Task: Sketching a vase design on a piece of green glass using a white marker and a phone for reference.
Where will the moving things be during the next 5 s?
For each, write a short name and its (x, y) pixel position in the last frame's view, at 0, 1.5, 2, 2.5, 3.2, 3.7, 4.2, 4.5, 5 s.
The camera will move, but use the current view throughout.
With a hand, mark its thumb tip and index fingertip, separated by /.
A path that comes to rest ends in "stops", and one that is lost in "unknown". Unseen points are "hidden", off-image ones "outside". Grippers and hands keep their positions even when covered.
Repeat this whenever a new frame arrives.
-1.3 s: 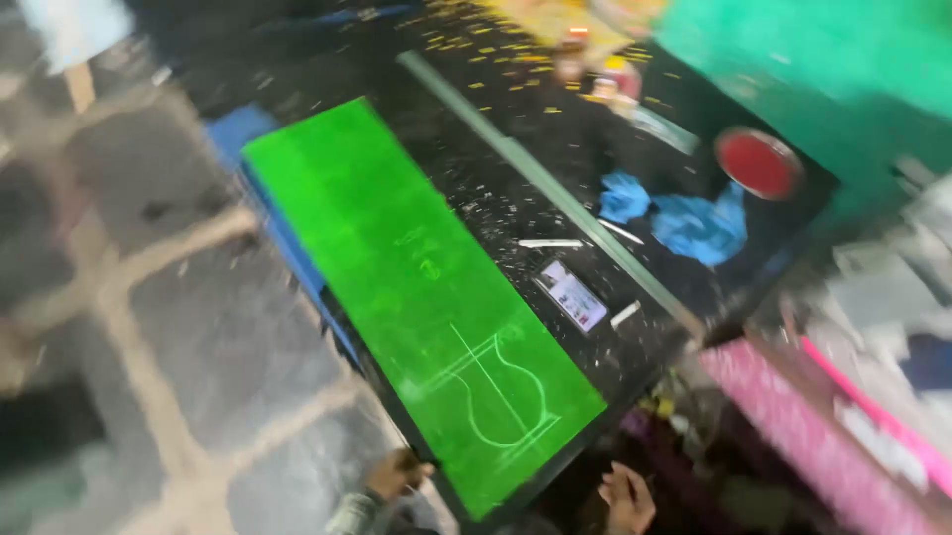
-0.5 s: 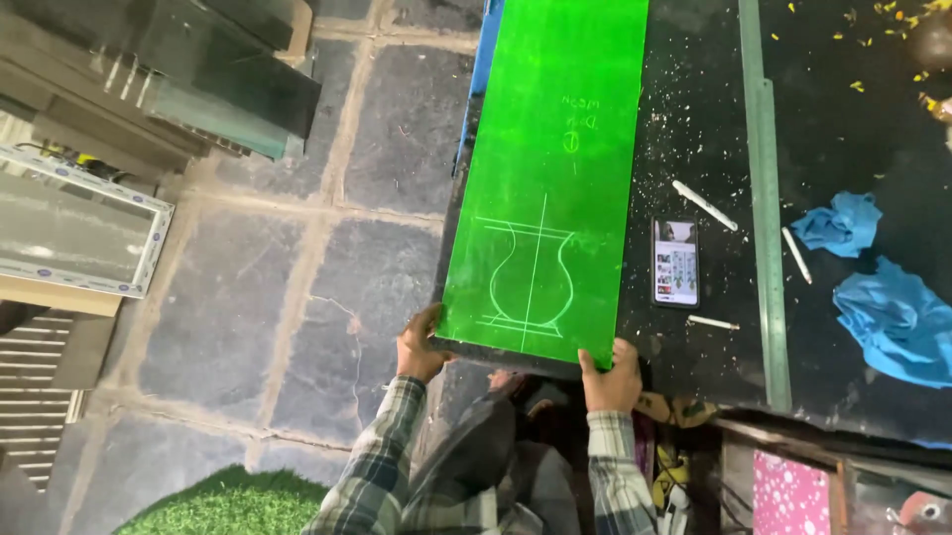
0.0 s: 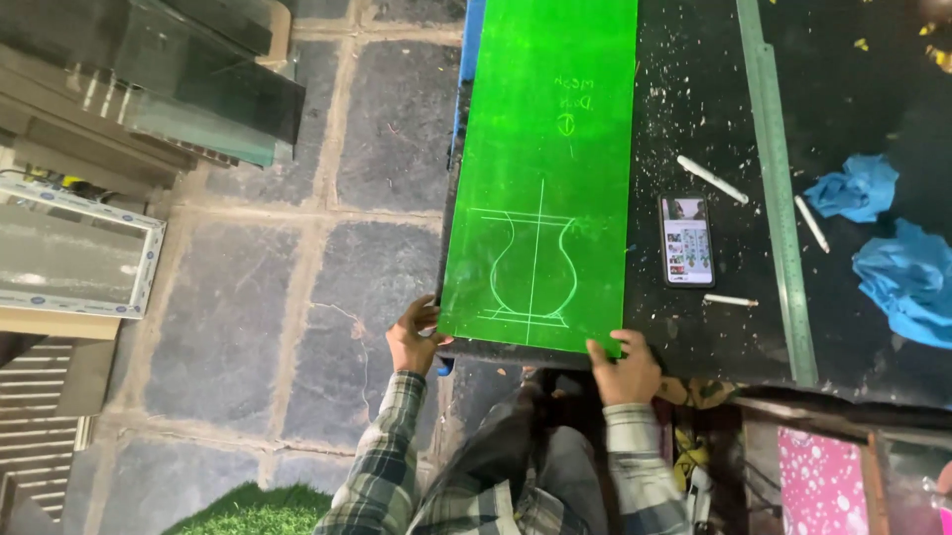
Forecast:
green glass sheet: (546, 146) (552, 150) (555, 154) (556, 156) (557, 155) (555, 156) stops
white marker: (730, 300) (601, 249) (595, 245) (592, 245) (593, 245) (587, 239) (588, 247) (588, 253) (584, 268)
left hand: (449, 335)/(433, 297) (456, 216)/(449, 230) stops
right hand: (597, 339)/(624, 333) (591, 268)/(594, 265) (593, 266)/(595, 261) (591, 265)/(593, 262) (592, 262)/(594, 260) (587, 259)/(587, 255) (589, 265)/(590, 264) (591, 272)/(590, 269) (590, 282)/(589, 282)

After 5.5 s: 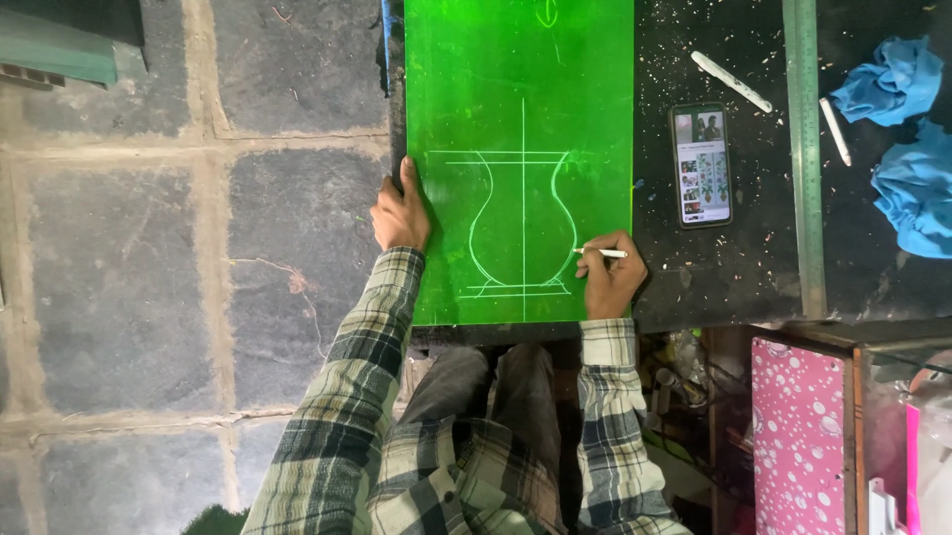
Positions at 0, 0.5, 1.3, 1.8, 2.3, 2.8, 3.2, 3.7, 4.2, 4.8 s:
green glass sheet: (521, 62) (520, 64) (522, 52) (522, 52) (522, 52) (522, 52) (522, 52) (522, 54) (523, 40) (521, 50)
white marker: (601, 253) (593, 273) (626, 278) (632, 280) (636, 279) (636, 279) (630, 270) (620, 229) (614, 217) (618, 227)
left hand: (406, 160)/(393, 180) (406, 161)/(393, 179) (554, 243)/(549, 241) (555, 241)/(556, 237) (567, 244)/(567, 240) (558, 246)/(558, 245) (552, 255)/(554, 252) (421, 218)/(399, 204) (421, 196)/(400, 202) (418, 194)/(403, 209)
right hand: (591, 247)/(589, 248) (584, 265)/(581, 267) (619, 273)/(623, 272) (627, 276)/(631, 275) (632, 277)/(634, 275) (631, 276)/(635, 275) (623, 271)/(627, 269) (606, 224)/(614, 220) (600, 217)/(604, 214) (601, 224)/(609, 224)

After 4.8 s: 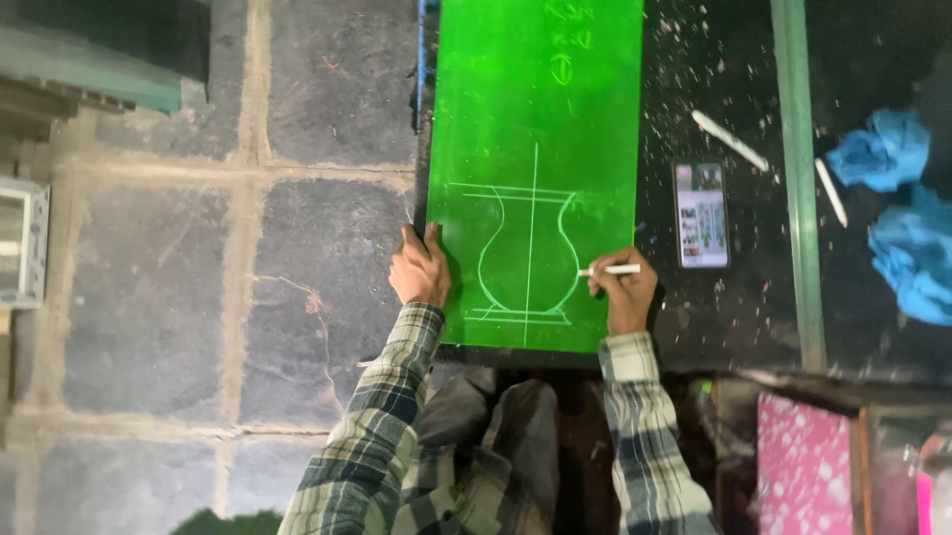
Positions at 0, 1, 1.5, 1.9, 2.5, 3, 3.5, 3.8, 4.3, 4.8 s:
green glass sheet: (538, 108) (520, 98) (534, 106) (527, 133) (523, 112) (520, 116) (519, 122) stops
white marker: (611, 270) (556, 315) (532, 333) (478, 304) (476, 309) (473, 310) (476, 313) (471, 312) (478, 316) (485, 313)
left hand: (431, 222)/(417, 235) (413, 222)/(400, 238) (410, 232)/(389, 234) (542, 397)/(517, 407) (568, 369)/(572, 377) (564, 374)/(556, 379) (562, 377)/(553, 382) stops
right hand: (596, 266)/(604, 267) (548, 328)/(548, 318) (523, 346)/(521, 338) (478, 312)/(477, 311) (472, 318)/(473, 315) (469, 321)/(473, 317) (471, 322)/(475, 321) (467, 322)/(471, 320) (473, 325)/(477, 324) (481, 321)/(486, 318)

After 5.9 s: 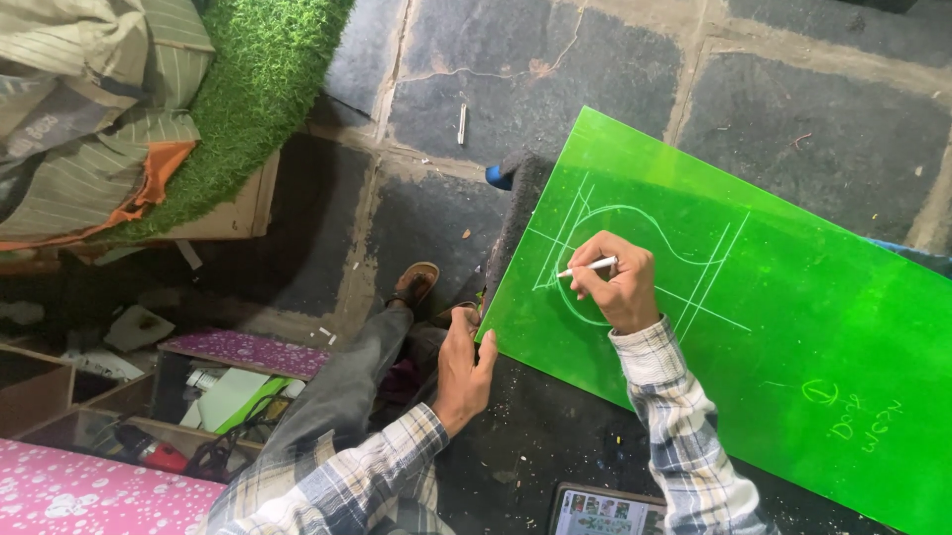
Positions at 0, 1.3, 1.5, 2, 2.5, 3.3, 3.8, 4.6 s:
right hand: (579, 261)/(580, 267) (577, 264)/(577, 269) (576, 253)/(577, 259) (578, 257)/(578, 262) (577, 264)/(577, 271) (578, 272)/(581, 277) (579, 282)/(583, 286) (580, 290)/(584, 292)

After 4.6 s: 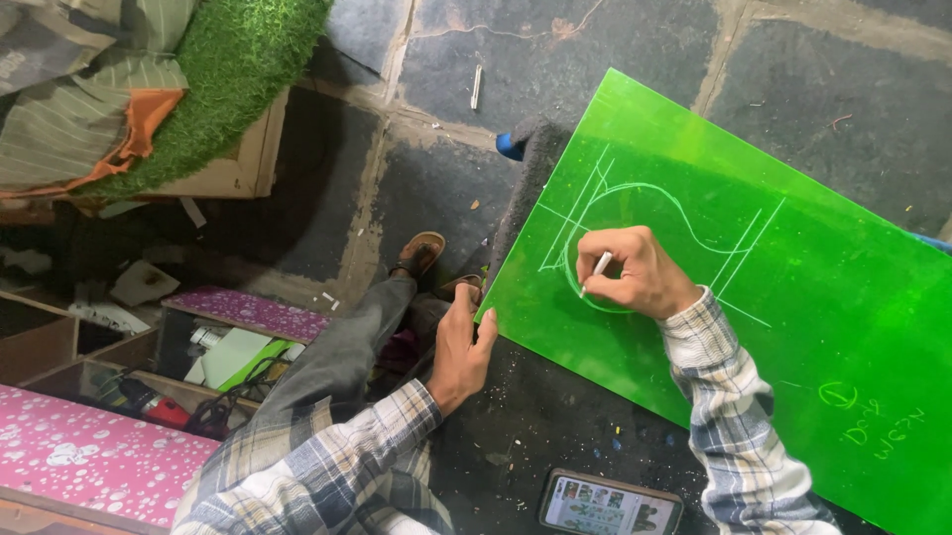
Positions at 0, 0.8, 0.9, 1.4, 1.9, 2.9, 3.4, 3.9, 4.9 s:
green glass sheet: (803, 343) (808, 390) (812, 385) (772, 371) (770, 329) (853, 259) (861, 240) (876, 228) (851, 242)
white marker: (598, 270) (671, 319) (670, 379) (501, 439) (489, 370) (468, 255) (469, 241) (486, 245) hidden
left hand: (492, 309)/(482, 303) (493, 326)/(483, 304) (483, 332)/(476, 311) (459, 319)/(445, 232) (611, 131)/(641, 74) (539, 102)/(615, 59) (562, 71)/(632, 43) (553, 61)/(616, 54) (543, 75)/(608, 67)
right hand: (588, 274)/(592, 276) (657, 324)/(654, 322) (655, 381)/(651, 378) (496, 434)/(490, 421) (440, 299)/(481, 328) (475, 230)/(483, 266) (485, 222)/(490, 272) (509, 210)/(513, 271) (472, 263)/(498, 313)

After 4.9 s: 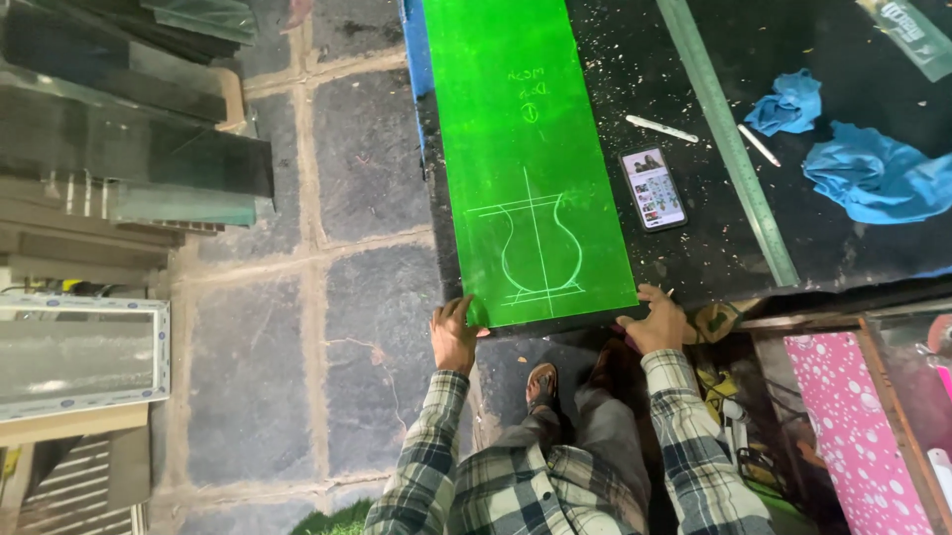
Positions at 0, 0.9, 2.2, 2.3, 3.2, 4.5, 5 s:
white marker: hidden (593, 265) (519, 229) (518, 231) (517, 230) (517, 244) (515, 243)
left hand: (486, 332)/(469, 295) (454, 250)/(430, 267) (455, 238)/(439, 261) stops
right hand: (621, 319)/(644, 287) (593, 261)/(583, 262) (516, 232)/(515, 230) (514, 233)/(513, 231) (512, 236)/(511, 233) (513, 244)/(512, 245) (512, 248)/(510, 249)

